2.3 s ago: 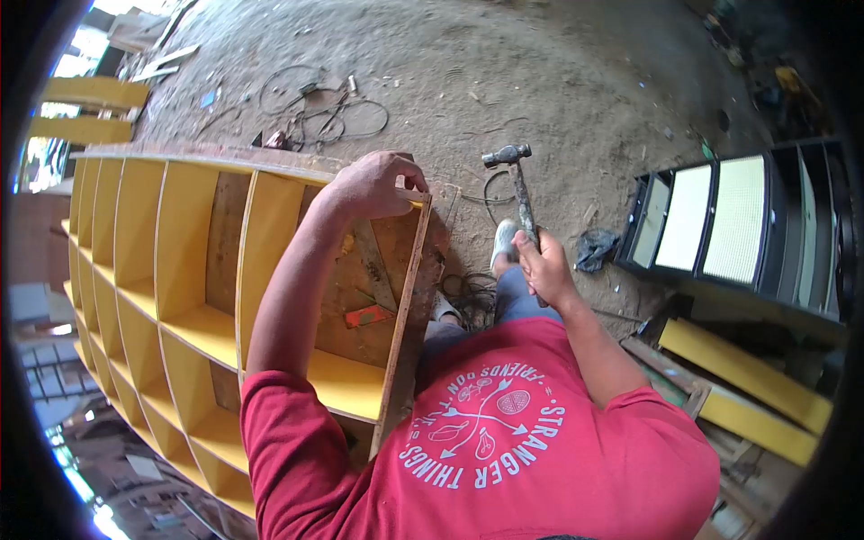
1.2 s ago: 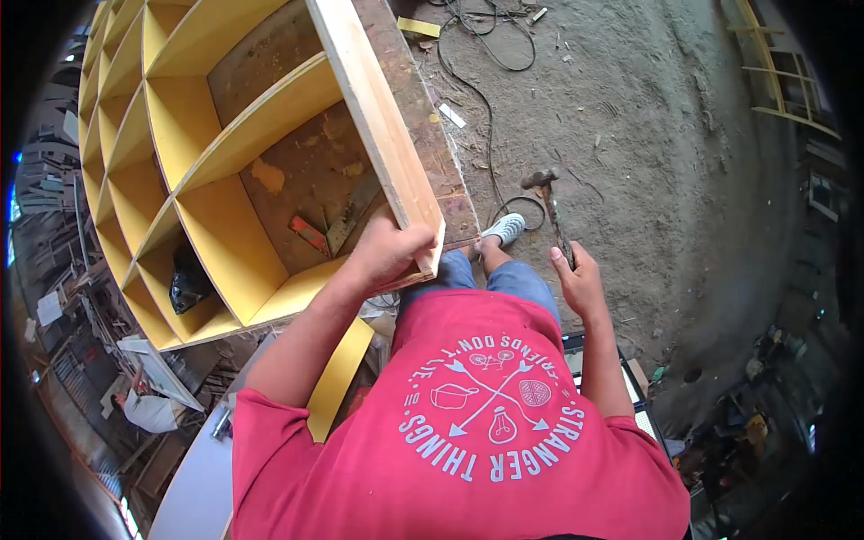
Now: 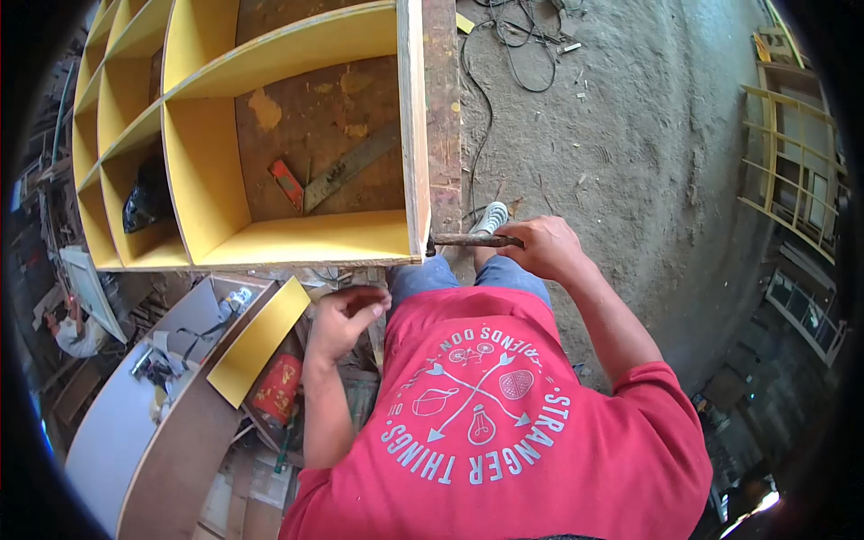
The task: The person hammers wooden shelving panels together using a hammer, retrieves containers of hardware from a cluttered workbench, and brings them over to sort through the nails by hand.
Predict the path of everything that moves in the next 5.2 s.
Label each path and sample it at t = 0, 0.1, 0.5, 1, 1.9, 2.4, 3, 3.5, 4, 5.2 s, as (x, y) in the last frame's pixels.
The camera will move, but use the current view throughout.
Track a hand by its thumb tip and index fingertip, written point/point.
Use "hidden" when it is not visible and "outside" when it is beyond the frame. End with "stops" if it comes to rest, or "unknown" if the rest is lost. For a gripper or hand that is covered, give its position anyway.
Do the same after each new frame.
ball-peen hammer: (470, 240) (474, 242) (490, 266) (477, 275) (468, 280) (474, 285) (469, 297) (467, 271) (475, 310) (479, 286)
left hand: (378, 304)/(382, 298) (390, 285)/(393, 281) (428, 238)/(423, 232) (431, 231)/(414, 210) (433, 233)/(410, 206) (400, 255)/(392, 221) (310, 252)/(323, 223) (312, 250)/(321, 215) (312, 255)/(322, 221) (312, 248)/(323, 224)
right hand: (505, 253)/(501, 236) (508, 256)/(505, 239) (523, 283)/(523, 264) (508, 291)/(507, 270) (503, 294)/(498, 274) (507, 301)/(508, 281) (503, 303)/(485, 286) (500, 283)/(498, 270) (507, 311)/(501, 300) (508, 290)/(497, 279)

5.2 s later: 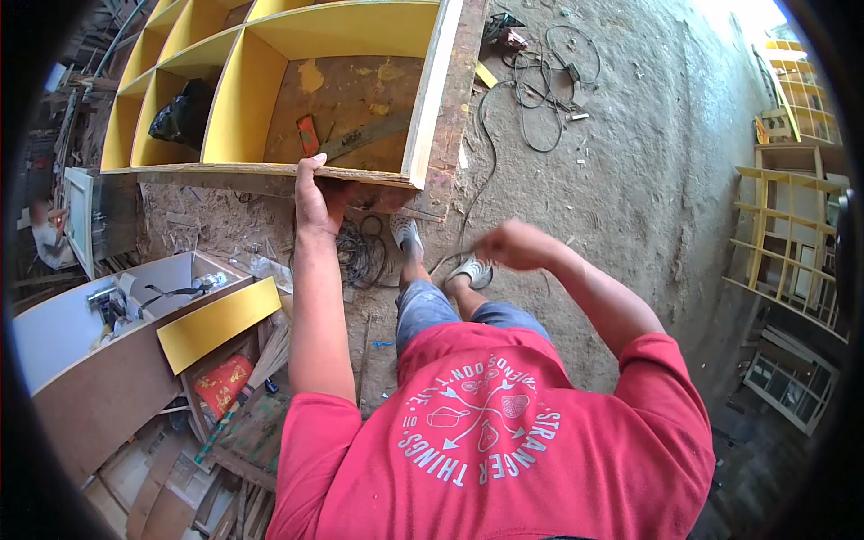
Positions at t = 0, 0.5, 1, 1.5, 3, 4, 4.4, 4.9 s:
ball-peen hammer: (455, 256) (448, 304) (439, 280) (452, 227) (456, 221) (489, 218) (507, 160) (479, 184)
black plastic bag of nails: (181, 116) (181, 116) (181, 116) (181, 116) (181, 116) (181, 116) (181, 116) (198, 111)
left hand: (319, 154)/(333, 148) (318, 154)/(335, 142) (319, 152)/(335, 142) (318, 156)/(333, 148) (317, 154)/(333, 146) (245, 159)/(214, 157) (170, 94)/(173, 88) (203, 115)/(201, 114)
right hand: (483, 263)/(474, 255) (482, 293)/(473, 285) (479, 288)/(470, 279) (482, 257)/(476, 245) (485, 245)/(477, 232) (498, 262)/(509, 251) (480, 184)/(490, 184) (443, 198)/(455, 201)

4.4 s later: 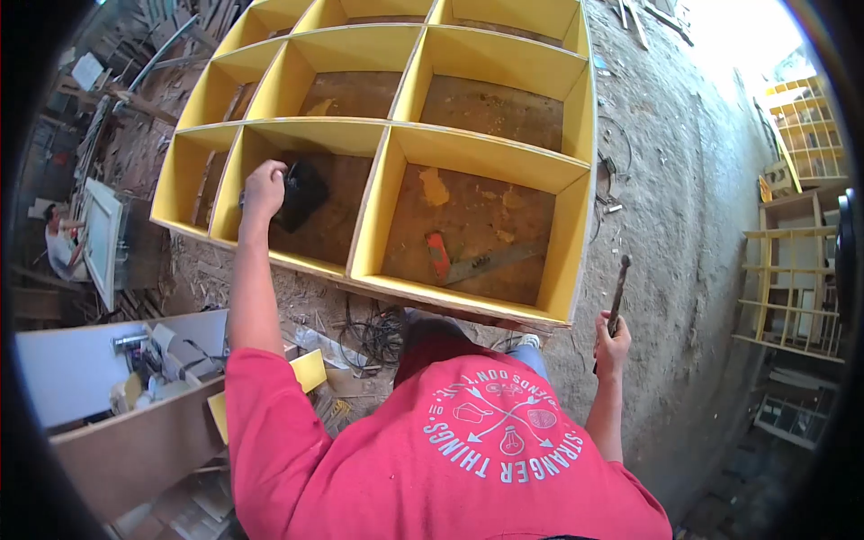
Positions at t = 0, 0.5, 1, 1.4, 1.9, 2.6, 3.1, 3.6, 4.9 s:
ball-peen hammer: (617, 300) (608, 324) (595, 342) (600, 346) (602, 360) (572, 350) (573, 356) (573, 373) (573, 364)
black plastic bag of nails: (297, 193) (295, 190) (297, 194) (295, 197) (296, 196) (302, 211) stops
left hand: (280, 171)/(281, 164) (301, 197)/(295, 193) (303, 192)/(308, 181) (302, 195)/(309, 184) (296, 202)/(301, 193) (293, 212)/(291, 207) (535, 358)/(529, 356) (552, 332)/(545, 334) (546, 326)/(538, 314)
right hand: (598, 318)/(602, 316) (584, 334)/(588, 334) (571, 349)/(576, 348) (575, 355)/(580, 354) (578, 373)/(584, 371) (584, 374)/(588, 360) (593, 375)/(591, 359) (590, 389)/(588, 373) (593, 378)/(592, 362)

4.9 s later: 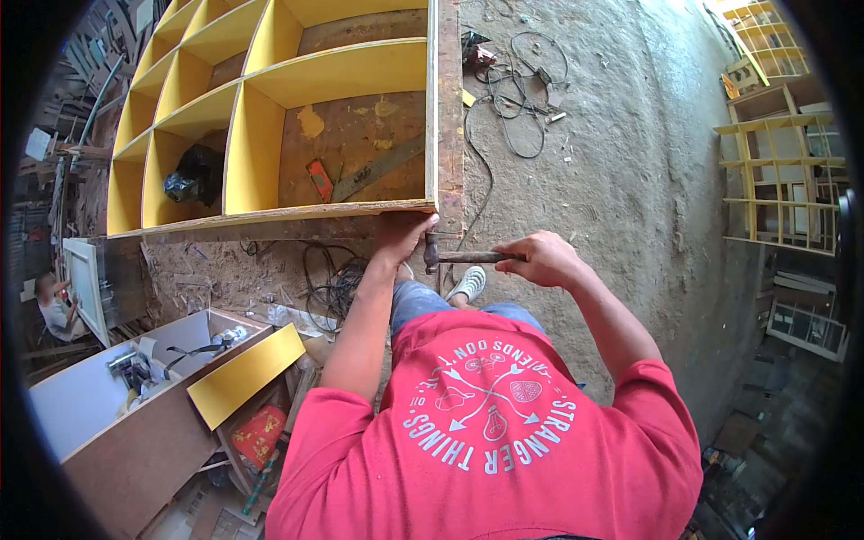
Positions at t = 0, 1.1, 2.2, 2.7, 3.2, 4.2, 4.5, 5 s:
ball-peen hammer: (470, 256) (470, 291) (474, 286) (465, 274) (466, 253) (472, 292) (473, 308) (466, 258)
left hand: (436, 221)/(427, 211) (393, 212)/(382, 203) (435, 216)/(442, 220) (373, 178)/(366, 179) stops
right hand: (500, 270)/(500, 253) (504, 296)/(493, 283) (502, 297)/(500, 281) (495, 280)/(497, 272) (494, 256)/(497, 251) (502, 292)/(500, 287) (502, 304)/(498, 295) (496, 274)/(494, 267)

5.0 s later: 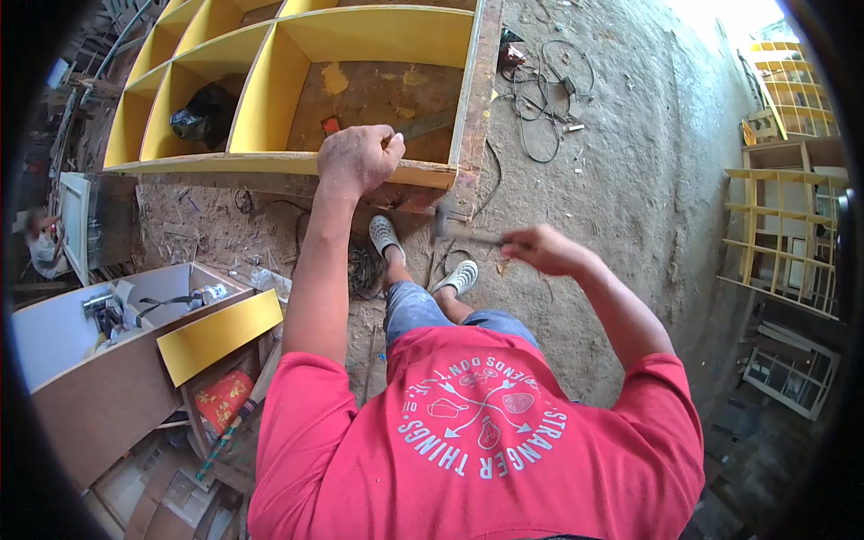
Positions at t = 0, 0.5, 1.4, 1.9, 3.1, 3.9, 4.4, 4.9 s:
ball-peen hammer: (475, 239) (483, 223) (483, 218) (463, 298) (485, 219) (557, 155) (369, 98) (363, 107)
left hand: (397, 137)/(386, 142) (397, 136)/(385, 147) (397, 136)/(386, 147) (397, 136)/(385, 148) (399, 138)/(386, 150) (376, 187)/(382, 177) (239, 103)/(213, 76) (247, 116)/(233, 98)
right hand: (504, 260)/(502, 253) (514, 236)/(512, 228) (514, 230)/(507, 221) (499, 294)/(488, 287) (517, 226)/(506, 215) (537, 177)/(547, 162) (345, 97)/(357, 76) (366, 102)/(380, 84)

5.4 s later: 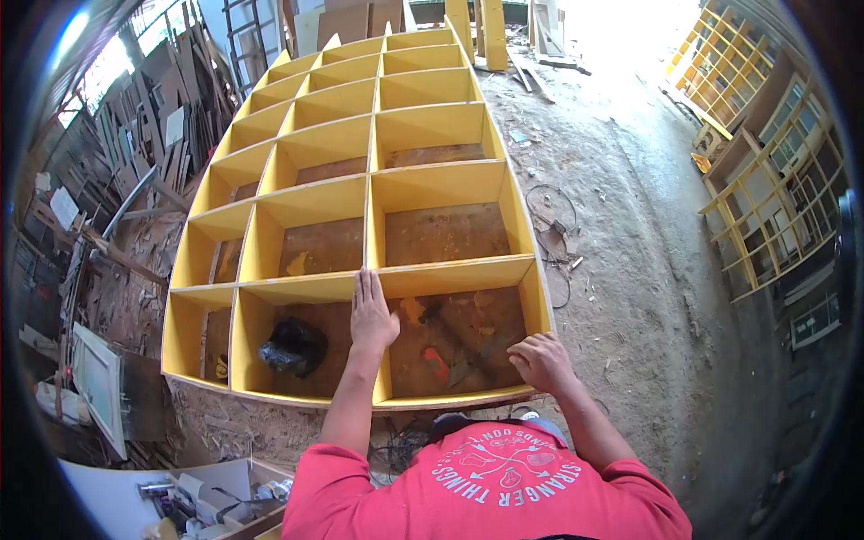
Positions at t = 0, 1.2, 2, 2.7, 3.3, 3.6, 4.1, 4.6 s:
black plastic bag of nails: (293, 347) (293, 347) (293, 347) (293, 347) (305, 340) (322, 336) (316, 341) (311, 350)
left hand: (394, 311)/(369, 271) (399, 316)/(370, 277) (412, 406)/(403, 402) (278, 327)/(272, 330) (307, 359)/(306, 335) (320, 347)/(330, 337) (292, 358)/(290, 340) (284, 363)/(286, 356)
right hand: (514, 358)/(515, 353) (520, 363)/(522, 360) (521, 372)/(527, 369) (440, 353)/(450, 334) (463, 357)/(472, 339) (372, 311)/(374, 304) (347, 333)/(338, 317) (332, 348)/(331, 349)

